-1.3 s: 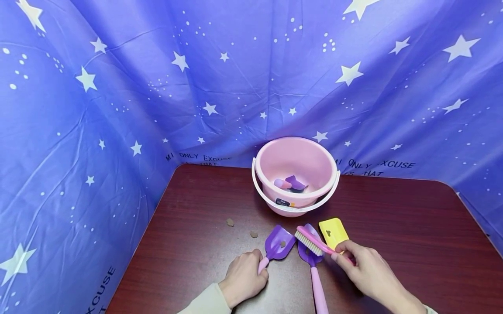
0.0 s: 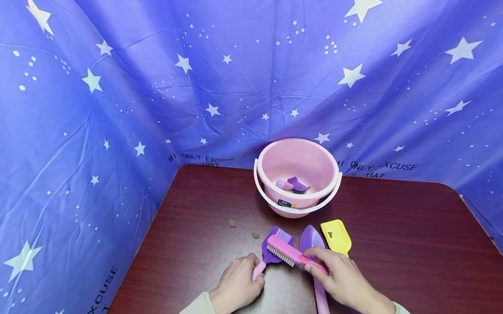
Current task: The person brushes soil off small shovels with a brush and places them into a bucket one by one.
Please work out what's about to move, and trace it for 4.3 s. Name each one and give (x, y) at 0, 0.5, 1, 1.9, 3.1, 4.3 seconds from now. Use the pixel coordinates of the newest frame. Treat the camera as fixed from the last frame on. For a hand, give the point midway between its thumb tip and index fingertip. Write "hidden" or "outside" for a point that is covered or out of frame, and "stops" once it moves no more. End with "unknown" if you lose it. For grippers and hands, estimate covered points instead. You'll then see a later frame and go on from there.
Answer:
pink scrub brush: (294, 255) (286, 259) (282, 261) (286, 256) (290, 245) (276, 261)
purple square shovel with pink handle: (269, 256) (266, 255) (263, 254) (260, 259) (258, 262) (257, 262)
left hand: (265, 275) (262, 274) (259, 276) (255, 280) stops
right hand: (311, 263) (301, 266) (297, 270) (300, 263) (303, 251) (290, 267)

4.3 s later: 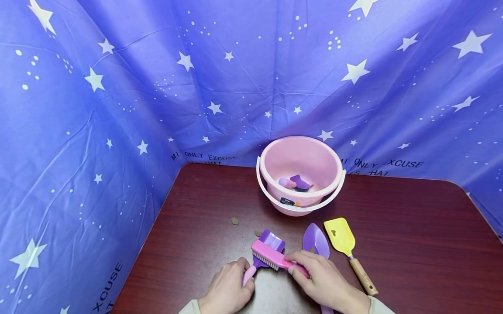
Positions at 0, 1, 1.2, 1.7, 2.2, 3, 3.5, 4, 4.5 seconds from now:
pink scrub brush: (279, 260) (290, 245) (293, 243) (299, 237) (298, 240) (290, 258) (291, 258) (297, 250) (300, 239)
purple square shovel with pink handle: (260, 261) (262, 259) (262, 258) (261, 256) (257, 250) (261, 247) (262, 250) stops
right hand: (293, 266) (304, 253) (307, 250) (314, 245) (312, 248) (300, 264) (300, 264) (308, 258) (315, 251)

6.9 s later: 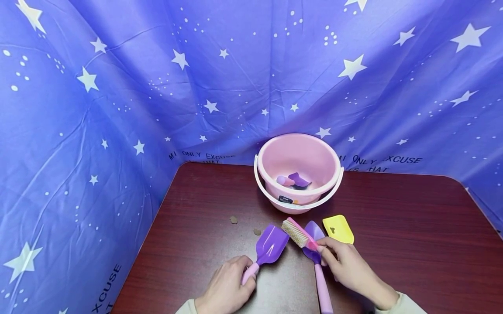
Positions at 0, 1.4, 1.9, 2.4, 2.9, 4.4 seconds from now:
pink scrub brush: (307, 238) (323, 237) (325, 235) (327, 236) (329, 235) (336, 237)
purple square shovel with pink handle: (266, 251) (264, 236) (272, 216) (278, 191) (280, 170) (293, 170)
left hand: (258, 277) (252, 259) (258, 241) (265, 214) (270, 187) (296, 173)
right hand: (323, 249) (342, 250) (346, 249) (349, 249) (352, 250) (359, 252)

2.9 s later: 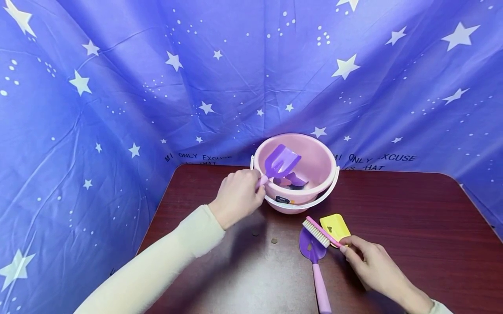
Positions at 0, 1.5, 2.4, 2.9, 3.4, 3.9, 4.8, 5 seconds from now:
pink scrub brush: (325, 235) (333, 236) (335, 237) (336, 236) (339, 236) (341, 235) (345, 233) (346, 233)
purple square shovel with pink handle: (275, 170) (289, 170) (287, 174) (289, 177) stops
left hand: (266, 188) (292, 173) (291, 174) (287, 171) (287, 173) (287, 176) (289, 198) (291, 209)
right hand: (349, 248) (356, 250) (358, 252) (359, 251) (360, 251) (362, 250) (367, 248) (369, 248)

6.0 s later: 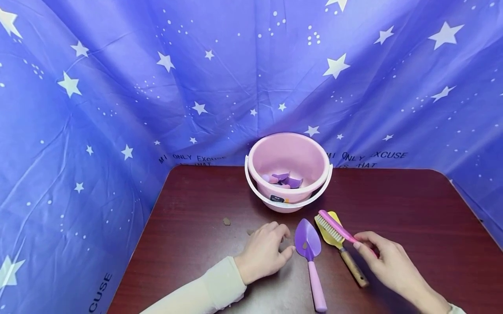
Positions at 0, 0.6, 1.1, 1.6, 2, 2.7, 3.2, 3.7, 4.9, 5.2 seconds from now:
purple pointed trowel with pink handle: (310, 261) (310, 261) (310, 261) (311, 261) (310, 261) (309, 260) (308, 259) (306, 259) (300, 260) (299, 263)
left hand: (297, 245) (312, 262) (324, 276) (332, 285) (334, 285) (331, 287) (326, 285) (319, 283) (310, 284) (304, 281)

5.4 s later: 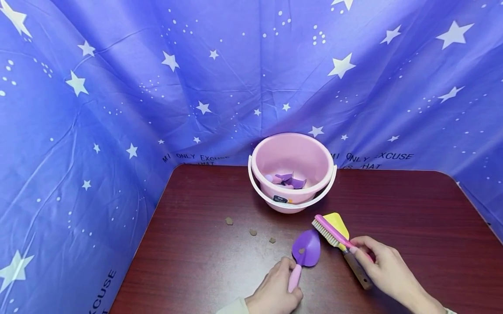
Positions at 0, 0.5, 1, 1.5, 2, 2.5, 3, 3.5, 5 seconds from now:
pink scrub brush: (336, 235) (329, 236) (318, 243) (307, 252) (303, 259) (307, 251) (310, 244) (312, 242) (309, 254)
purple pointed trowel with pink handle: (299, 263) (294, 260) (289, 261) (286, 261) (285, 262) (285, 263) (284, 265) stops
left hand: (304, 282) (299, 278) (294, 279) (291, 278) (289, 280) (289, 280) (289, 283) stops
right hand: (359, 248) (351, 250) (338, 254) (326, 262) (322, 268) (325, 263) (327, 256) (329, 252) (326, 266)

